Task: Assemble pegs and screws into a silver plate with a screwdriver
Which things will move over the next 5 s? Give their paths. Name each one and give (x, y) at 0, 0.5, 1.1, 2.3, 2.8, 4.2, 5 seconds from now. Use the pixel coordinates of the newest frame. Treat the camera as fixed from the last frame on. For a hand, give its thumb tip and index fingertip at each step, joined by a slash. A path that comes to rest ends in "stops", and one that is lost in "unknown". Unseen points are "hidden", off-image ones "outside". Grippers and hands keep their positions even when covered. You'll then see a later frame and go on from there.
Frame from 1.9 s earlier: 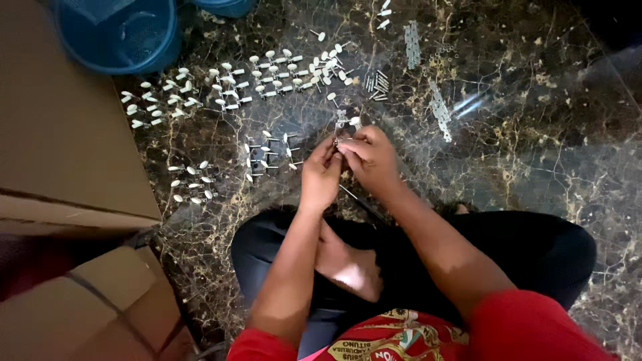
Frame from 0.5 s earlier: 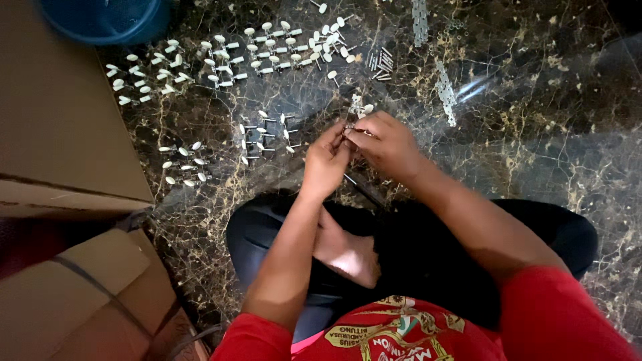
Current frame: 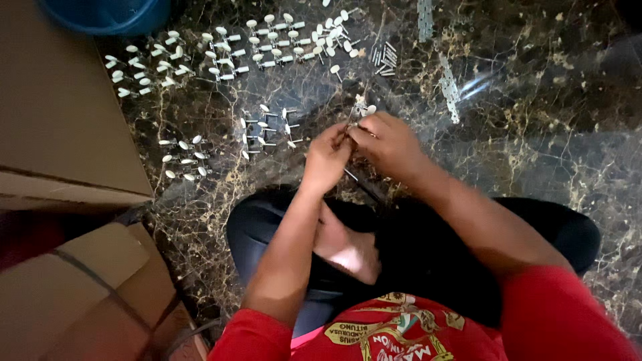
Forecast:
silver plate with white pegs: (354, 118) (320, 117) (321, 117) (339, 107) (345, 108) (357, 122) (353, 127)
left hand: (346, 136)/(351, 122) (322, 134)/(317, 120) (319, 135)/(317, 122) (335, 131)/(335, 112) (339, 132)/(342, 113) (348, 133)/(355, 124) (347, 140)/(346, 132)
right hand: (353, 136)/(350, 132) (351, 140)/(355, 141) (356, 121)/(359, 124) (342, 121)/(342, 125) (343, 122)/(347, 122) (353, 133)/(353, 132) (355, 134)/(359, 137)

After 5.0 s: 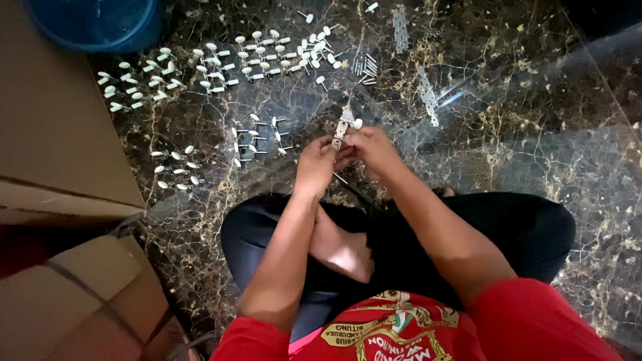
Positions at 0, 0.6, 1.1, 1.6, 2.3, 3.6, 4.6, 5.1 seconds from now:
silver plate with white pegs: (340, 132) (336, 130) (298, 119) (313, 119) (326, 126) (343, 138) stops
left hand: (335, 145)/(334, 137) (333, 146)/(333, 134) (303, 135)/(301, 129) (315, 135)/(314, 126) (328, 144)/(325, 131) (341, 152)/(338, 142) (344, 150)/(340, 141) (345, 154)/(345, 142)
right hand: (342, 138)/(346, 142) (354, 114)/(345, 120) (336, 133)/(342, 134) (329, 129)/(330, 128) (326, 136)/(326, 140) (356, 158)/(354, 157) (351, 151)/(349, 152) (348, 156)/(343, 154)

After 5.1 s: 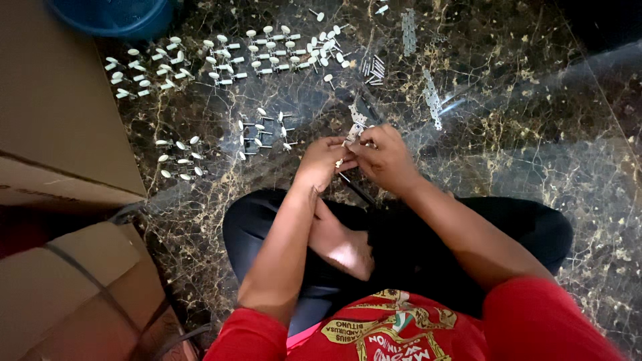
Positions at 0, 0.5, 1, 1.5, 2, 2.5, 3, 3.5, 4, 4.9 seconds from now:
silver plate with white pegs: (352, 135) (351, 136) (352, 135) (353, 135) (353, 136) (353, 132) (365, 133) (366, 142) (364, 144) (369, 144)
black-handled screwdriver: (357, 190) (357, 190) (357, 190) (357, 190) (357, 190) (357, 186) (452, 179) (432, 180) (422, 189) (411, 190)
left hand: (351, 150)/(351, 139) (350, 150)/(349, 139) (352, 149)/(351, 139) (353, 149)/(353, 140) (350, 150)/(347, 139) (348, 148)/(346, 136) (358, 156)/(355, 141) (371, 164)/(364, 150) stops
right hand: (356, 151)/(351, 149) (354, 150)/(350, 149) (360, 147)/(355, 146) (356, 150)/(352, 149) (389, 126)/(384, 124) (352, 191)/(361, 183) (450, 194)/(449, 180) (419, 201)/(419, 168) (410, 183)/(411, 164) (398, 183)/(398, 173)

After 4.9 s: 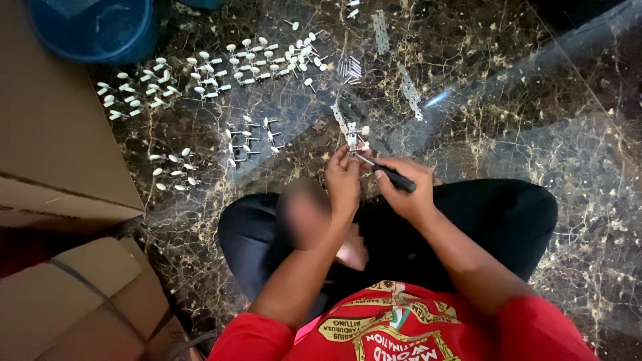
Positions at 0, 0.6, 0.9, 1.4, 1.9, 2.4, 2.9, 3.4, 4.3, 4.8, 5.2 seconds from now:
silver plate with white pegs: (352, 139) (355, 141) (355, 141) (354, 141) (361, 144) stops
black-handled screwdriver: (386, 172) (387, 175) (386, 174) (384, 173) (385, 172) (371, 168) (363, 167) (370, 167) (356, 167) (357, 168) (361, 165)
left hand: (355, 159)/(348, 146) (358, 161)/(351, 146) (358, 162)/(350, 148) (359, 162)/(352, 150) (358, 164)/(354, 152) (363, 166)/(358, 155) (363, 166)/(355, 158) stops
right hand: (378, 170)/(377, 161) (378, 171)/(379, 165) (378, 171)/(383, 166) (387, 171)/(391, 170) (376, 166)/(391, 165) (378, 169)/(387, 156) (376, 168)/(382, 160) (372, 163)/(388, 153) (366, 160)/(373, 143) (366, 163)/(374, 150) (362, 164)/(377, 146)

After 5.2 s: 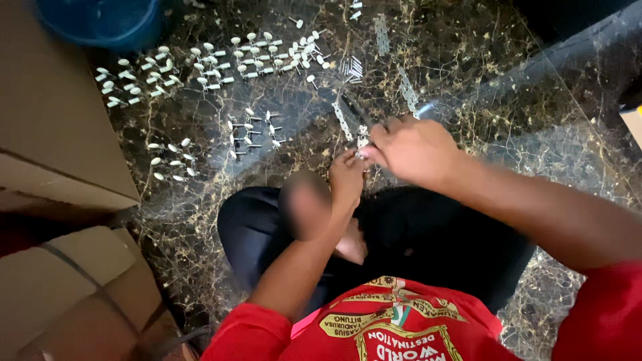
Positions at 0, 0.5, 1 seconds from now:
right hand: (368, 150)/(382, 134) (369, 151)/(369, 141) (379, 151)/(382, 142)

